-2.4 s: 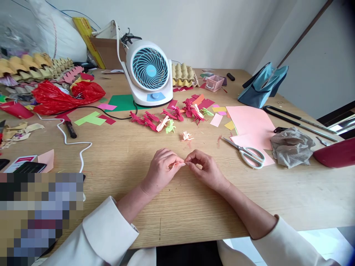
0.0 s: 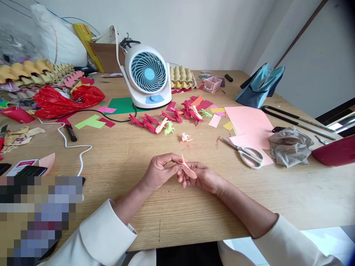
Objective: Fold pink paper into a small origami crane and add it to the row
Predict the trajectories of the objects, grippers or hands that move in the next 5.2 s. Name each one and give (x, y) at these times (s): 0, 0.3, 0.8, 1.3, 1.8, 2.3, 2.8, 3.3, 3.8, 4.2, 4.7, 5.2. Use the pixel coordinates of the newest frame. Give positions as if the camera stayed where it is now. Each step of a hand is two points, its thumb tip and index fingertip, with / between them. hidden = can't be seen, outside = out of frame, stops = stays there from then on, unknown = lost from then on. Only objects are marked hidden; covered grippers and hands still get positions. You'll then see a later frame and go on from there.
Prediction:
pink folded paper piece: (188, 171) (183, 163) (182, 164) (181, 164) (179, 166) (182, 174) (182, 176) (182, 176) (181, 176) (180, 176) (180, 174) (180, 166)
left hand: (185, 165)/(185, 165) (181, 160)/(180, 159) (183, 161)/(181, 158) (181, 160)/(180, 157) (181, 160)/(179, 156) (185, 167)/(182, 160) (185, 168)/(182, 161) (186, 168)/(182, 162) (186, 169)/(182, 166) (188, 169)/(180, 168) (186, 167)/(182, 170) (183, 165)/(183, 169)
right hand: (184, 169)/(180, 175) (185, 159)/(185, 162) (181, 164)/(184, 167) (180, 168)/(187, 174) (179, 173)/(186, 177) (184, 162)/(183, 165) (183, 164)/(185, 165) (184, 163)/(184, 165) (185, 168)/(185, 167) (184, 169)/(185, 168) (187, 167)/(185, 168) (184, 163)/(185, 168)

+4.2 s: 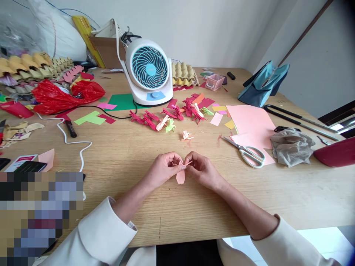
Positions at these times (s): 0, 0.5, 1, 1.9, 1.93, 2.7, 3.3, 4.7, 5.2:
pink folded paper piece: (181, 174) (181, 172) (181, 164) (184, 165) (184, 165) (181, 171) (187, 165) (183, 170) (186, 164)

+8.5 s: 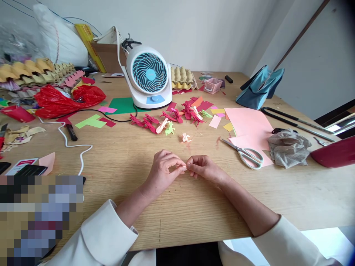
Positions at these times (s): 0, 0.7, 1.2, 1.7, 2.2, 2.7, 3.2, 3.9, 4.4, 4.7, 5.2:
pink folded paper piece: (183, 170) (182, 171) (184, 168) (185, 166) (183, 166) (183, 165) (180, 168) (181, 168) (182, 162) stops
left hand: (186, 166)/(185, 170) (185, 166)/(185, 168) (184, 165)/(182, 170) (184, 166)/(182, 168) (181, 165)/(180, 169) (181, 165)/(180, 169) (180, 161)/(179, 167) (181, 162)/(178, 169) (177, 154)/(180, 159) (182, 159)/(181, 163) (183, 162)/(180, 162)
right hand: (183, 166)/(188, 171) (183, 167)/(189, 170) (183, 166)/(189, 171) (183, 166)/(188, 170) (183, 165)/(186, 166) (186, 165)/(186, 169) (180, 170)/(182, 169) (179, 173)/(184, 178) (181, 165)/(187, 172) (182, 164)/(185, 169) (185, 161)/(184, 165)

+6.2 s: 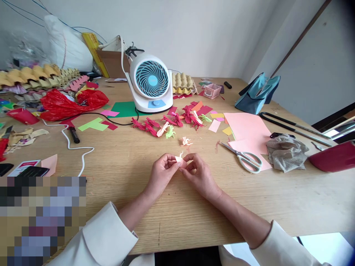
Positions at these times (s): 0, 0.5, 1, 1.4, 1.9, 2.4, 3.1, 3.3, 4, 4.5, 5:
pink folded paper piece: (181, 161) (182, 163) (184, 164) (184, 164) (185, 165) (184, 165) (185, 164) (185, 164) (186, 165) (186, 164) (189, 159)
left hand: (182, 162)/(178, 162) (184, 163)/(178, 166) (181, 160)/(177, 164) (181, 161)/(178, 165) (181, 161)/(180, 165) (179, 159)/(178, 164) (181, 164)/(181, 164) (181, 164)/(181, 164) (181, 164)/(182, 165) (181, 164)/(183, 164) (177, 148)/(183, 147)
right hand: (182, 169)/(184, 163) (184, 167)/(184, 165) (184, 167)/(184, 165) (185, 166)/(183, 164) (184, 168)/(180, 164) (185, 168)/(179, 163) (185, 167)/(183, 164) (185, 167)/(182, 164) (185, 167)/(181, 166) (185, 167)/(183, 166) (189, 161)/(188, 160)

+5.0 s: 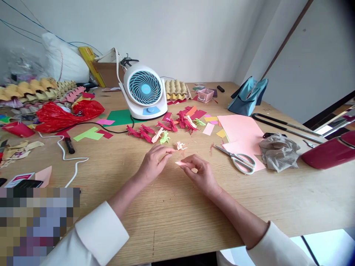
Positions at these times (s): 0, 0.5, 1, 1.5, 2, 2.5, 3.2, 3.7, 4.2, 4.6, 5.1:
pink folded paper piece: (183, 164) (194, 153) (191, 155) stops
pale pink origami figure: (181, 146) (180, 146) (180, 154) stops
left hand: (170, 153)/(177, 152) (179, 147)/(181, 148) (181, 156)/(184, 152) stops
right hand: (182, 166)/(181, 165) (192, 154)/(192, 154) (192, 157)/(189, 157) (192, 159)/(188, 156) stops

